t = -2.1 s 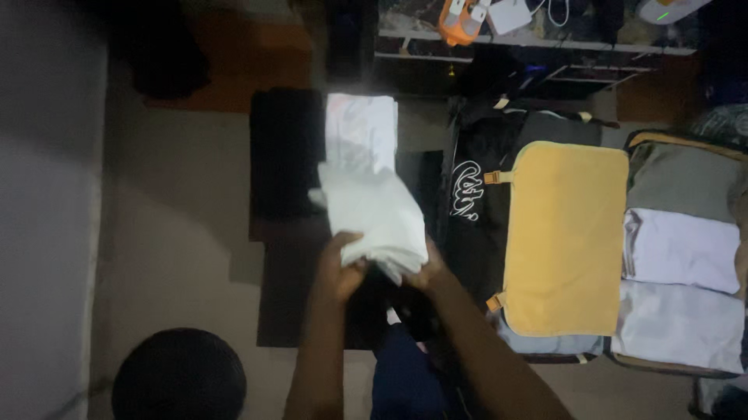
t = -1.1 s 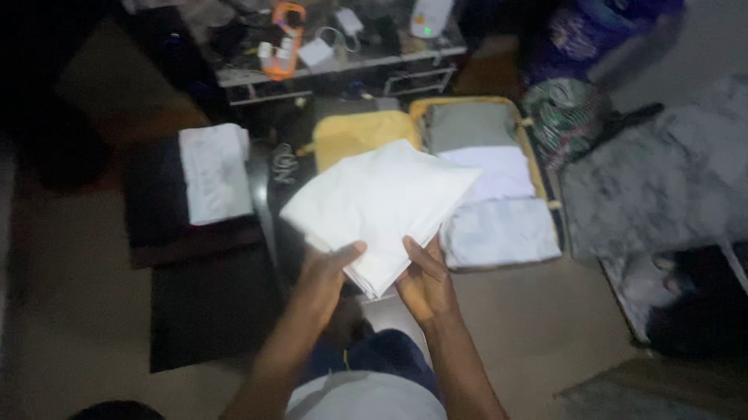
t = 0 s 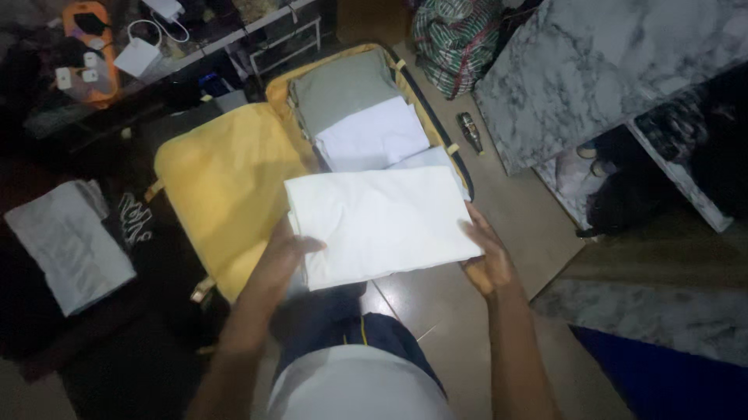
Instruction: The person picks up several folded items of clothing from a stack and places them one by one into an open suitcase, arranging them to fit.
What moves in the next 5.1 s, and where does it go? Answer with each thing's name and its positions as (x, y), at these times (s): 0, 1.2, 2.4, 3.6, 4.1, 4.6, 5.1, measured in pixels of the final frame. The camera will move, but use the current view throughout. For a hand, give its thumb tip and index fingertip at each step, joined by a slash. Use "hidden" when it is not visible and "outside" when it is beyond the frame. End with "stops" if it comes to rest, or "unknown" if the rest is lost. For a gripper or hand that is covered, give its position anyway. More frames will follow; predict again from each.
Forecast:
plain white folded garment: (381, 225) (381, 143) stops
black folded garment: (21, 286) (21, 286) (21, 286) (21, 286) (18, 282) outside outside
left hand: (320, 244)/(315, 200) (399, 155)/(378, 126) (276, 245)/(268, 226) (51, 322)/(61, 316) (11, 332)/outside (3, 310)/outside outside
right hand: (472, 218)/(461, 200) (397, 169)/(419, 148) (284, 225)/(277, 212) outside outside/(4, 327) (2, 328)/(34, 322) outside/(15, 327)

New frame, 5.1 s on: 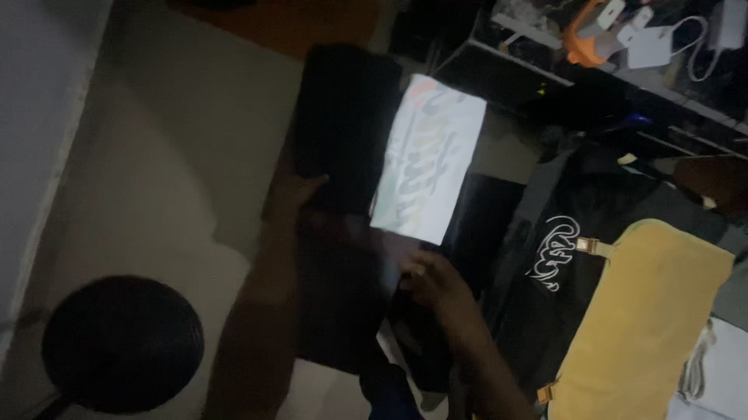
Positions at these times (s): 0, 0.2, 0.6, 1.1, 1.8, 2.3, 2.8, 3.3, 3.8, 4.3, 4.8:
black folded garment: (346, 131) (335, 134) (323, 161) (465, 333) outside outside outside outside outside outside outside
left hand: (334, 175)/(292, 138) (308, 192)/(307, 174) (297, 207)/(279, 191) (399, 402)/(390, 364) outside outside outside outside outside (715, 396)/(679, 375) (667, 388)/(635, 368)
right hand: (416, 264)/(410, 255) (422, 272)/(418, 264) (429, 292)/(421, 278) (504, 374)/(482, 351) outside outside outside outside outside outside outside

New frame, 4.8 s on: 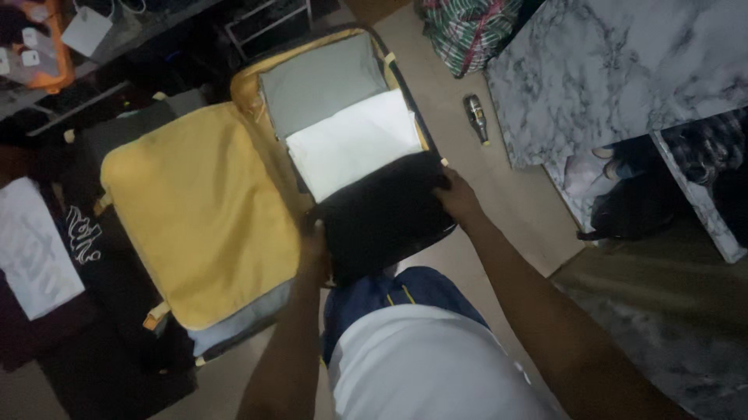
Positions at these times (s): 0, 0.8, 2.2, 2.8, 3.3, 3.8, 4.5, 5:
black folded garment: (383, 216) (391, 220) (400, 212) (392, 210) (397, 207) (389, 219) stops
left hand: (318, 222)/(318, 223) (364, 204)/(357, 191) (386, 210)/(378, 188) (384, 227)/(372, 212) (345, 245)/(330, 236) (315, 304)/(305, 284) outside/(55, 405) outside
right hand: (433, 190)/(438, 165) (404, 171)/(407, 167) (425, 203)/(427, 179) (416, 221)/(424, 187) (435, 202)/(429, 181) (347, 277)/(338, 251) (71, 387)/(69, 362) outside

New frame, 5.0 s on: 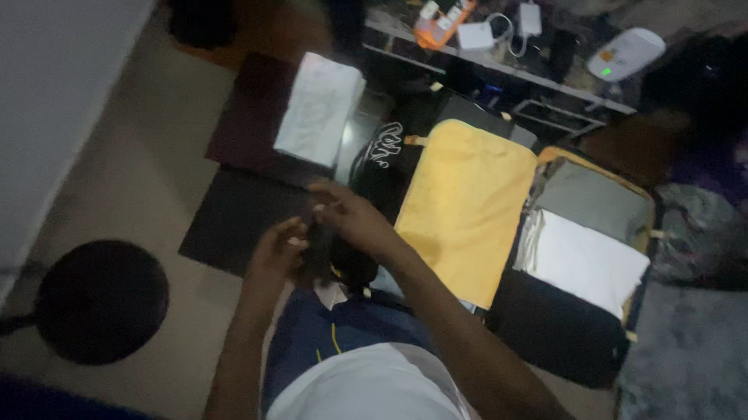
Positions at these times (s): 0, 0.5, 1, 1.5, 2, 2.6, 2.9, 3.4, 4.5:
white folded shirt with printed lettering: (319, 108) (319, 108) (306, 107) (308, 123) (313, 97) (304, 132) (307, 126) (311, 132) (298, 114)
left hand: (299, 240)/(292, 225) (281, 172)/(276, 161) (285, 133)/(278, 126) (292, 142)/(280, 135) (283, 85)/(292, 86) (282, 135)/(267, 142) (300, 115)/(289, 109) (294, 113)/(294, 122) (283, 113)/(271, 106)
right hand: (321, 211)/(315, 190) (287, 153)/(291, 143) (280, 146)/(285, 138) (289, 146)/(294, 144) (307, 151)/(313, 154) (315, 171)/(315, 166) (299, 186)/(303, 186) (294, 164)/(301, 164) (281, 138)/(299, 123)

